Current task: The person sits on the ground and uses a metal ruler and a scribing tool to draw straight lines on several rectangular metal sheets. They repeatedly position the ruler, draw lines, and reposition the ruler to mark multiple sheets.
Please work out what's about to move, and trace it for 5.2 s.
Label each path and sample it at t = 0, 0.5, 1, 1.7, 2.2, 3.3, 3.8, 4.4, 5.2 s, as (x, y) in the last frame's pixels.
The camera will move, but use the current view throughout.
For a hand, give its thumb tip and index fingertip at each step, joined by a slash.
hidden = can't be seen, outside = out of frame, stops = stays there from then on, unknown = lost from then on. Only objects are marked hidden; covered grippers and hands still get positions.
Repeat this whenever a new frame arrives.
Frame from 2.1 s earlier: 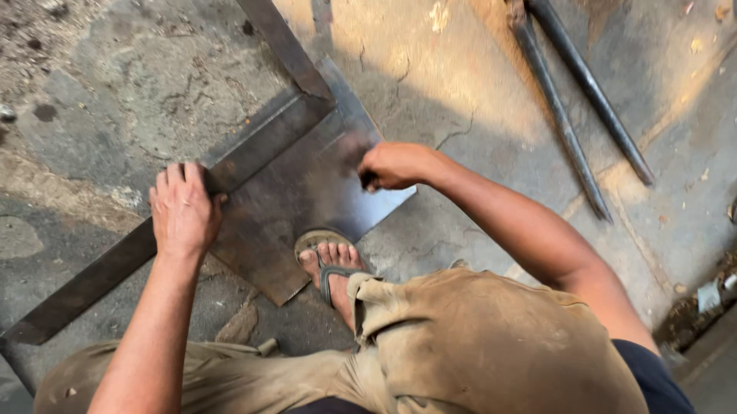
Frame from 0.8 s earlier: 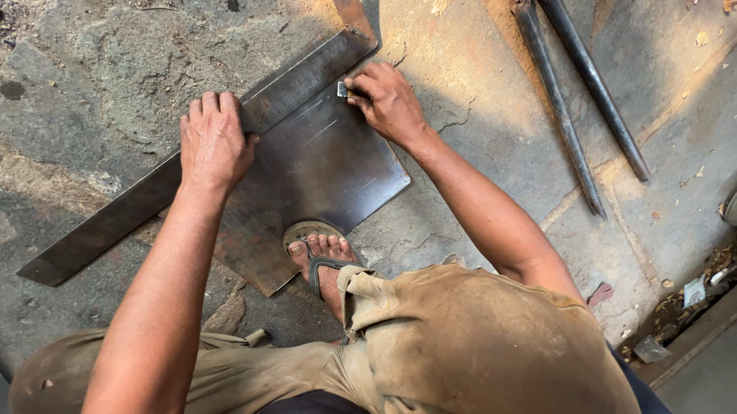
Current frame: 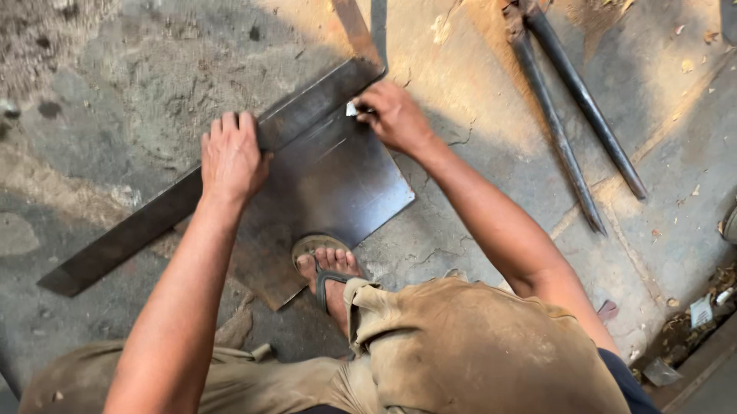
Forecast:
L-shaped steel square ruler: (256, 138) (258, 135) (293, 167) (280, 108) (315, 107) (228, 183) (213, 202) stops
yellow and black scribing knife: (360, 108) (368, 139) (369, 141) (413, 145) (448, 174) (327, 150) (300, 153) (308, 149) (231, 226)
small rectangular metal sheet: (299, 193) (299, 193) (299, 193) (304, 174) (312, 169) (236, 182) stops
left hand: (270, 153)/(250, 125) (270, 150)/(253, 122) (296, 246)/(253, 229) (283, 237)/(260, 229) (274, 208)/(251, 204) (138, 241)/(89, 222) (167, 243)/(139, 224) (179, 236)/(149, 217) (171, 232)/(179, 189)
right hand: (357, 114)/(360, 100) (368, 142)/(366, 135) (363, 169)/(369, 133) (380, 166)/(407, 138) (413, 192)/(440, 168) (317, 173)/(319, 142) (301, 181)/(292, 145) (306, 174)/(303, 144) (236, 233)/(228, 219)

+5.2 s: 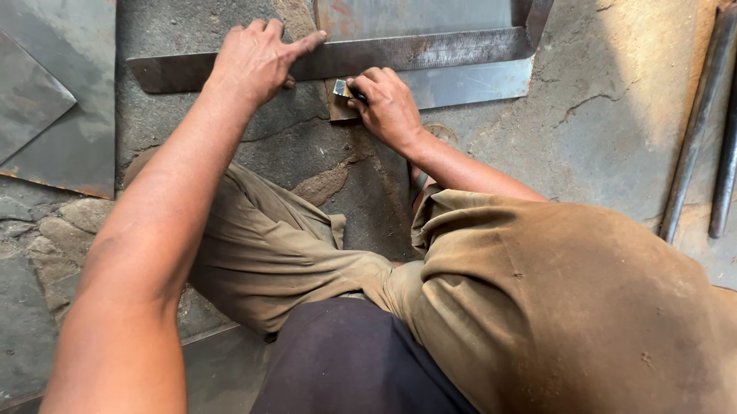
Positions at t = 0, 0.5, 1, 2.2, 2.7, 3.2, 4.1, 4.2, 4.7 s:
yellow and black scribing knife: (351, 91) (348, 93) (342, 105) (370, 90) (368, 124) (359, 138) (473, 43) (471, 42) (463, 44)
left hand: (289, 72)/(321, 29) (291, 80)/(320, 34) (283, 67)/(318, 30) (289, 77)/(320, 31) (281, 70)/(319, 32) (289, 82)/(317, 34) (283, 87)/(269, 43) (281, 89)/(266, 45) (270, 88)/(253, 46)
right hand: (352, 100)/(353, 82) (349, 103)/(350, 86) (352, 113)/(355, 114) (367, 96)/(369, 82) (373, 117)/(371, 116) (377, 121)/(361, 114) (462, 70)/(473, 27) (460, 71)/(470, 27) (450, 70)/(459, 26)

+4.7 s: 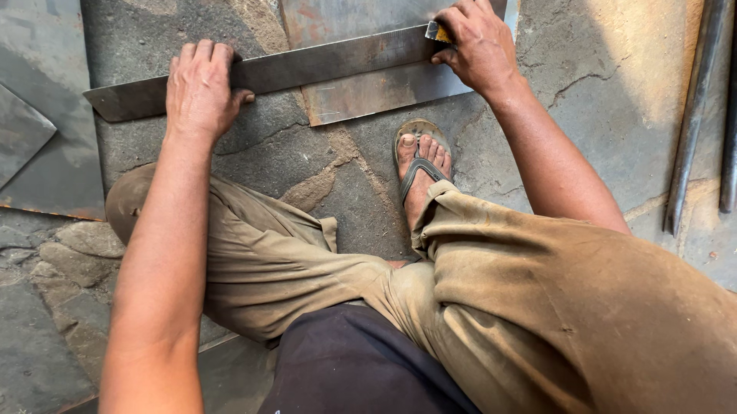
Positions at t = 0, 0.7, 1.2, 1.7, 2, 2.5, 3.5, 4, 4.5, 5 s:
L-shaped steel square ruler: (317, 63) (317, 65) (288, 73) (341, 63) (346, 65) (344, 65) (341, 65) (404, 44) stops
yellow and black scribing knife: (442, 33) (437, 37) (428, 40) (495, 67) (488, 67) (478, 95) (474, 114) (491, 118) (493, 106) (492, 71)
left hand: (251, 97)/(229, 56) (245, 97)/(225, 62) (342, 52)/(345, 40) (337, 82)/(335, 46) (336, 87)/(332, 50) (336, 83)/(331, 51) (340, 82)/(334, 43) (398, 64)/(403, 24) (407, 55)/(405, 25) (415, 41)/(405, 27)
right hand: (433, 62)/(437, 16) (431, 64)/(434, 20) (424, 64)/(426, 21) (486, 76)/(498, 62) (478, 74)/(487, 61) (472, 100)/(479, 95) (463, 124)/(470, 111) (480, 125)/(488, 111) (482, 114)/(490, 98) (480, 77)/(492, 65)

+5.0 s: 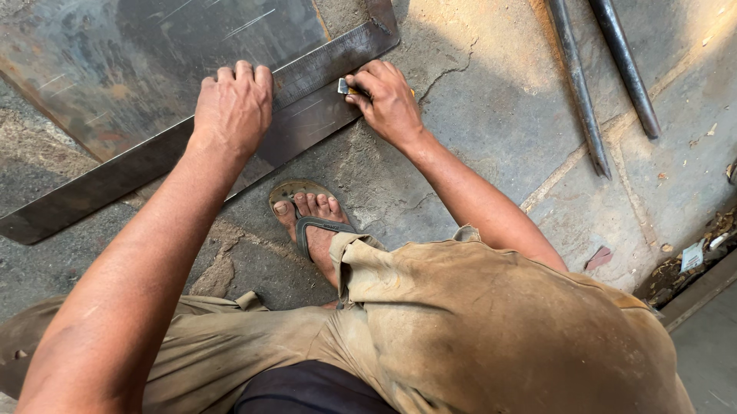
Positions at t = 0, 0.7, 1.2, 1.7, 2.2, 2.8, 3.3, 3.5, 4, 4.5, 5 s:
L-shaped steel square ruler: (253, 94) (236, 105) (226, 110) outside outside outside outside outside outside outside (184, 148)
yellow and black scribing knife: (355, 90) (353, 90) (349, 147) (296, 149) (452, 98) (512, 98) (501, 96) (500, 98) (522, 91) (385, 107) (270, 120)
small rectangular metal sheet: (175, 67) (175, 67) (175, 67) (175, 67) (175, 67) (203, 61) (192, 39) (162, 10) (63, 144) (168, 228) (168, 235)
left hand: (260, 93)/(246, 82) (258, 88)/(252, 78) (258, 77)/(251, 70) (366, 31)/outside (242, 154)/(251, 152) (208, 119)/(211, 116) (186, 118)/(184, 120) (138, 82)/(138, 84) outside (22, 209)/(3, 203) (53, 195)/outside
right hand: (346, 100)/(352, 85) (347, 98)/(349, 80) (346, 162)/(348, 140) (272, 171)/(270, 141) (428, 80)/(423, 89) (499, 72)/(484, 82) (491, 71)/(485, 86) (491, 71)/(484, 85) (513, 65)/(502, 69) (384, 58)/(385, 57) (254, 132)/(261, 118)

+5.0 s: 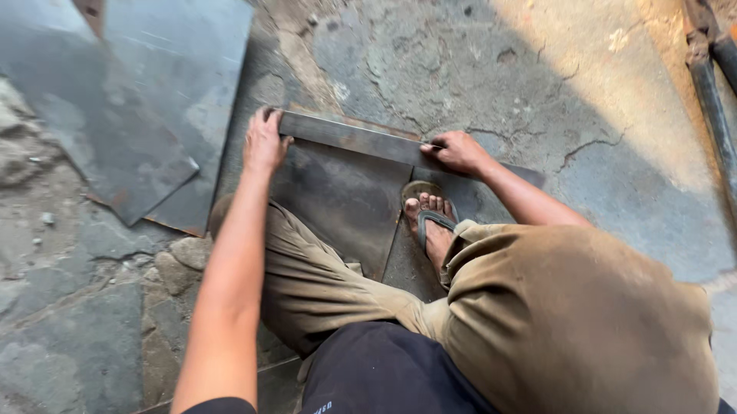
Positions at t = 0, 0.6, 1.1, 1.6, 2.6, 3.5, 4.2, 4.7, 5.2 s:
L-shaped steel square ruler: (374, 143) (367, 147) (377, 154) (387, 152) (383, 154) (383, 154) (356, 154) (368, 156) (368, 161)
yellow and black scribing knife: (435, 147) (480, 181) (474, 183) (494, 182) (494, 181) (401, 92) (310, 121) (443, 155) (439, 175)
left hand: (293, 139)/(282, 108) (291, 145)/(286, 112) (287, 149)/(283, 115) (289, 144)/(284, 112) (287, 147)/(281, 115) (298, 151)/(281, 112) (285, 120)/(281, 112) (294, 154)/(278, 117) (285, 161)/(276, 126)
right hand: (422, 149)/(428, 146) (479, 190)/(470, 158) (474, 189)/(469, 160) (489, 193)/(488, 161) (489, 193)/(489, 166) (395, 105)/(389, 99) (332, 127)/(311, 119) (464, 164)/(435, 150) (439, 193)/(443, 161)

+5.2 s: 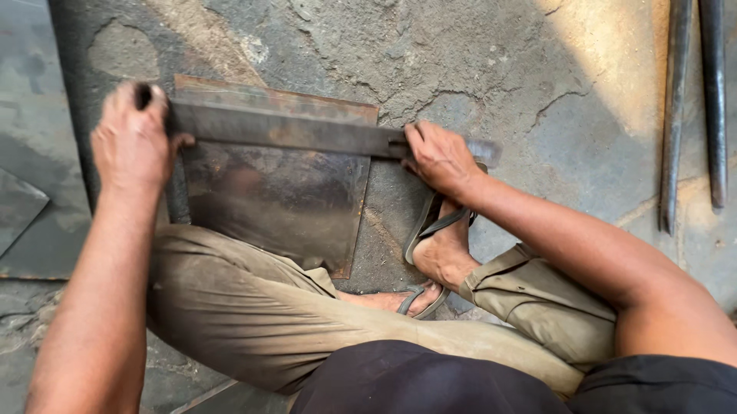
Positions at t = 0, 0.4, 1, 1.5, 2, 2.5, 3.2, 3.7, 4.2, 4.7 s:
yellow and black scribing knife: (403, 144) (401, 158) (400, 158) (398, 159) (392, 160) (395, 155) (299, 89) (297, 64) (397, 72) (405, 158)
left hand: (189, 145)/(157, 94) (188, 153)/(170, 109) (191, 153)/(171, 106) (188, 150)/(172, 106) (186, 151)/(173, 111) (187, 147)/(176, 111) (201, 145)/(178, 96) (178, 130)/(179, 98) (196, 145)/(179, 101) (200, 146)/(180, 102)
right hand: (404, 165)/(407, 127) (401, 175)/(409, 147) (402, 176)/(405, 144) (400, 176)/(407, 149) (397, 174)/(399, 140) (399, 173)/(401, 135) (303, 102)/(298, 84) (298, 86)/(289, 60) (395, 86)/(390, 68) (409, 168)/(406, 131)

